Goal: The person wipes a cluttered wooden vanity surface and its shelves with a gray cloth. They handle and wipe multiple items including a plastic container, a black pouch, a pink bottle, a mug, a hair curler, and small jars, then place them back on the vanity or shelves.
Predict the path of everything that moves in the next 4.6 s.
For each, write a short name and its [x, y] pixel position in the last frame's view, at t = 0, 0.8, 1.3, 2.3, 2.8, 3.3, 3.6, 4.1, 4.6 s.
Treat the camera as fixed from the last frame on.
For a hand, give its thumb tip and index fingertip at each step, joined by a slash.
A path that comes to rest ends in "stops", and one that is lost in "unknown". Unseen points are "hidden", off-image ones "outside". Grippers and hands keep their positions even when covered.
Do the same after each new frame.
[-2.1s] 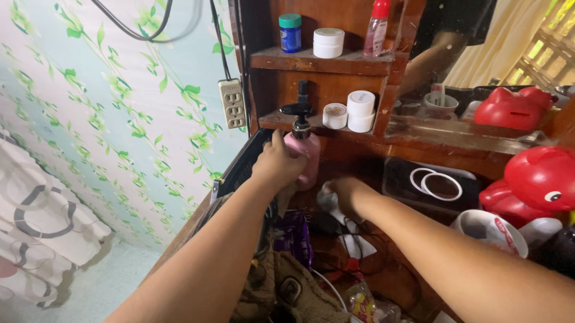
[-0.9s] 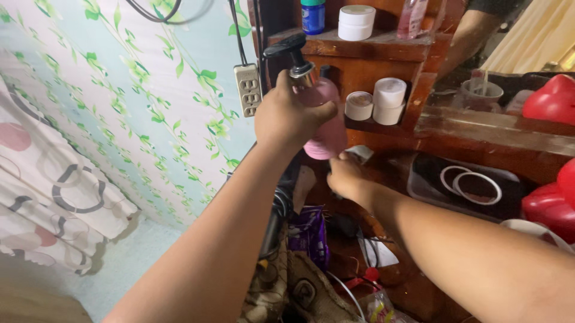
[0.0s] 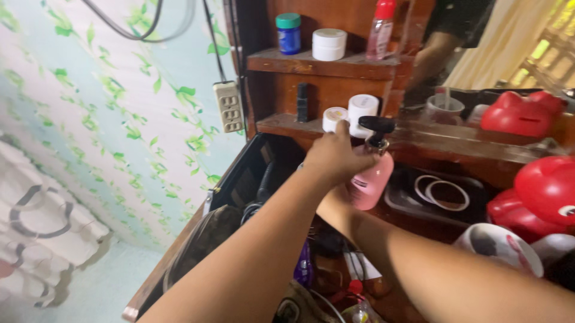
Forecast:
gray cloth: hidden [308, 160] [308, 213] [361, 262] [363, 274] [397, 217] [381, 179] [397, 289] [397, 289]
black and yellow hair styling brush with cord: [262, 197] [262, 197] [235, 216] [256, 228] [264, 253] [273, 256] [261, 280] [327, 275] outside
left hand: [374, 163]/[343, 130] [227, 180]/[219, 175] [266, 244]/[243, 205] [291, 236]/[246, 182] [311, 235]/[284, 206] [320, 226]/[303, 208] [315, 268]/[313, 235] [352, 269]/[365, 217] outside
right hand: [310, 190]/[309, 182] [291, 179]/[286, 175] [311, 218]/[305, 209] [364, 256]/[351, 245] [372, 283]/[360, 261] [415, 211]/[403, 185] [370, 178]/[377, 163] [435, 238]/[401, 222] outside

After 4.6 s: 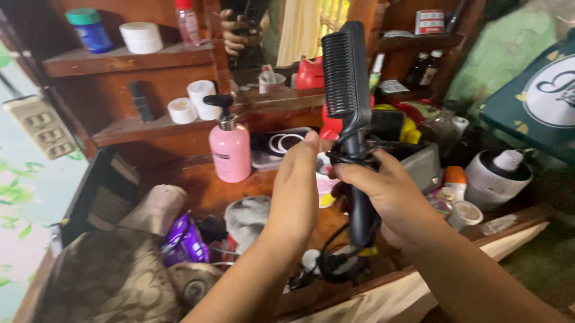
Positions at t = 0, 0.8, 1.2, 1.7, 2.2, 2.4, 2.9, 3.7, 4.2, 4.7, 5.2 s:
gray cloth: [248, 221] [248, 221] [248, 221] [248, 221] [248, 221] [248, 221] [241, 237] [210, 231] [256, 179] [289, 209] [241, 259]
black and yellow hair styling brush with cord: [354, 144] [518, 105] [468, 143] [459, 146] [440, 153] stops
brown patterned zip pouch: [108, 283] [108, 283] [108, 283] [108, 283] [108, 283] [108, 283] [111, 310] [83, 284] [168, 187] [196, 196] [185, 215]
left hand: [306, 142]/[330, 146] [440, 158]/[441, 160] [451, 168]/[451, 172] [407, 170]/[408, 173] [275, 187]/[274, 188] [237, 217]/[224, 218] [151, 235]/[121, 228] [13, 272]/[16, 265] [115, 179]/[119, 160] [164, 175]/[165, 149] [155, 193]/[153, 184]
right hand: [342, 165]/[338, 154] [492, 126]/[499, 116] [452, 164]/[463, 152] [439, 167]/[468, 142] [315, 227]/[310, 218] [292, 233]/[288, 220] [245, 234]/[239, 210] [222, 235]/[211, 232] [267, 170]/[264, 149] [284, 204]/[260, 190] [247, 237]/[220, 226]

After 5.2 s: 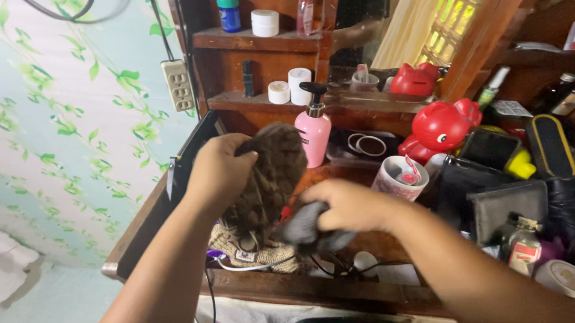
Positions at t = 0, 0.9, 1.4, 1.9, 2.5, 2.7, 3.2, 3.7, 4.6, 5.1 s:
gray cloth: [311, 228] [275, 105] [272, 152] [385, 134] [280, 128] [292, 152] [383, 209] [480, 202] [448, 208] [370, 218]
brown patterned zip pouch: [268, 179] [277, 168] [253, 146] [301, 121] [267, 136] [279, 141] [327, 87] [514, 120] [521, 162] [521, 162]
left hand: [257, 151]/[256, 144] [248, 116]/[252, 121] [226, 119]/[232, 114] [235, 125]/[231, 119] [254, 122]/[257, 114] [254, 133]/[256, 124] [273, 82]/[285, 59] [462, 135]/[460, 118] [441, 160]/[440, 137] [258, 193]/[244, 181]
right hand: [320, 210]/[299, 194] [285, 137]/[284, 105] [269, 199]/[276, 146] [352, 122]/[335, 97] [291, 147]/[281, 120] [304, 161]/[285, 143] [382, 204]/[365, 192] [506, 154]/[481, 161] [464, 176]/[443, 179] [381, 188]/[359, 194]

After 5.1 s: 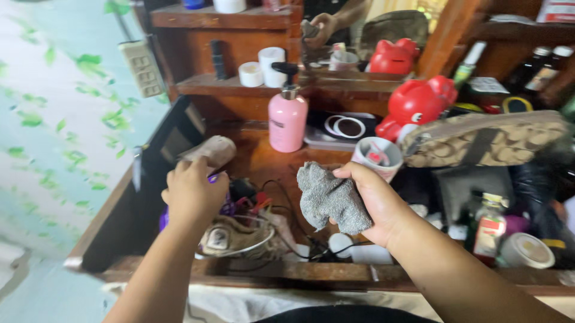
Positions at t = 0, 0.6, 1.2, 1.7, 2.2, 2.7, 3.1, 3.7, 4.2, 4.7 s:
gray cloth: [331, 199] [291, 210] [283, 151] [322, 172] [400, 236] [460, 268] [467, 273] [459, 264] [474, 267] [498, 284]
folded beige fabric: [210, 153] [210, 153] [253, 161] [287, 132] [474, 143] outside outside outside outside outside
left hand: [223, 179]/[209, 167] [208, 155]/[199, 144] [247, 156]/[259, 149] [282, 133]/[288, 127] [475, 153]/[461, 122] outside [567, 239]/outside [567, 245]/outside outside outside
right hand: [338, 170]/[319, 176] [294, 183]/[281, 190] [296, 147]/[293, 128] [308, 155]/[303, 156] [397, 200]/[385, 225] [457, 230]/[437, 228] [467, 241]/[450, 222] [442, 213]/[429, 192] [477, 226]/[469, 213] [501, 234]/[486, 246]

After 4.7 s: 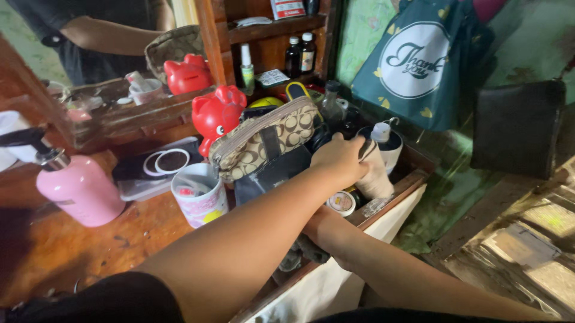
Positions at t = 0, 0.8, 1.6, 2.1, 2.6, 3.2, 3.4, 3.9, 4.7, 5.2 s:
gray cloth: [301, 253] [166, 254] [112, 255] [135, 228] [118, 228] [76, 207] [87, 202] [37, 272] [83, 277] [26, 221]
pink pump bottle: [81, 189] [81, 189] [81, 189] [95, 196] [34, 209] outside outside outside [114, 218] [94, 208]
folded beige fabric: [373, 172] [339, 179] hidden hidden hidden hidden hidden hidden hidden hidden
stacked white jars: [13, 133] [13, 133] [13, 133] [13, 133] [13, 133] [13, 133] [13, 133] [13, 133] [13, 133] [4, 147]
left hand: [370, 168]/[362, 139] [38, 303]/[31, 302] outside [71, 206]/[29, 193] [13, 209]/outside outside outside outside [116, 216]/[103, 184] [4, 167]/outside
right hand: [286, 212]/[284, 226] [153, 252]/[142, 252] [111, 249]/[96, 247] [131, 247]/[134, 231] [106, 251]/[110, 225] [66, 238]/[88, 220] [83, 220]/[103, 198] [61, 264]/[41, 260] [72, 267]/[54, 261] [42, 229]/[27, 224]

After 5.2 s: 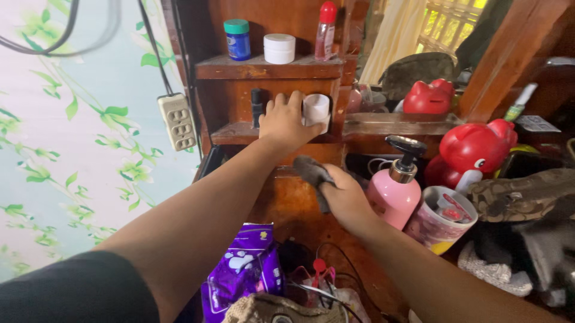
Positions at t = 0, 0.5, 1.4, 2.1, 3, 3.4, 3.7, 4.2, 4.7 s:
gray cloth: [313, 175] [315, 189] [349, 193] [299, 141] [325, 186] [328, 156] [307, 132] [274, 149] [277, 143]
stacked white jars: [315, 113] [317, 112] [329, 172] hidden [320, 184] stops
left hand: [319, 129]/[299, 100] [328, 128]/[308, 112] [321, 181]/[316, 178] [270, 129]/[257, 122] [321, 118]/[317, 119] [309, 111]/[303, 113] [271, 116]/[268, 124] [244, 124]/[244, 129] [247, 127]/[248, 131]
right hand: [321, 186]/[311, 177] [324, 198]/[313, 186] [360, 205]/[354, 188] [309, 151]/[308, 133] [332, 194]/[322, 187] [333, 164]/[334, 152] [304, 143]/[308, 123] [279, 143]/[271, 129] [284, 156]/[270, 146]

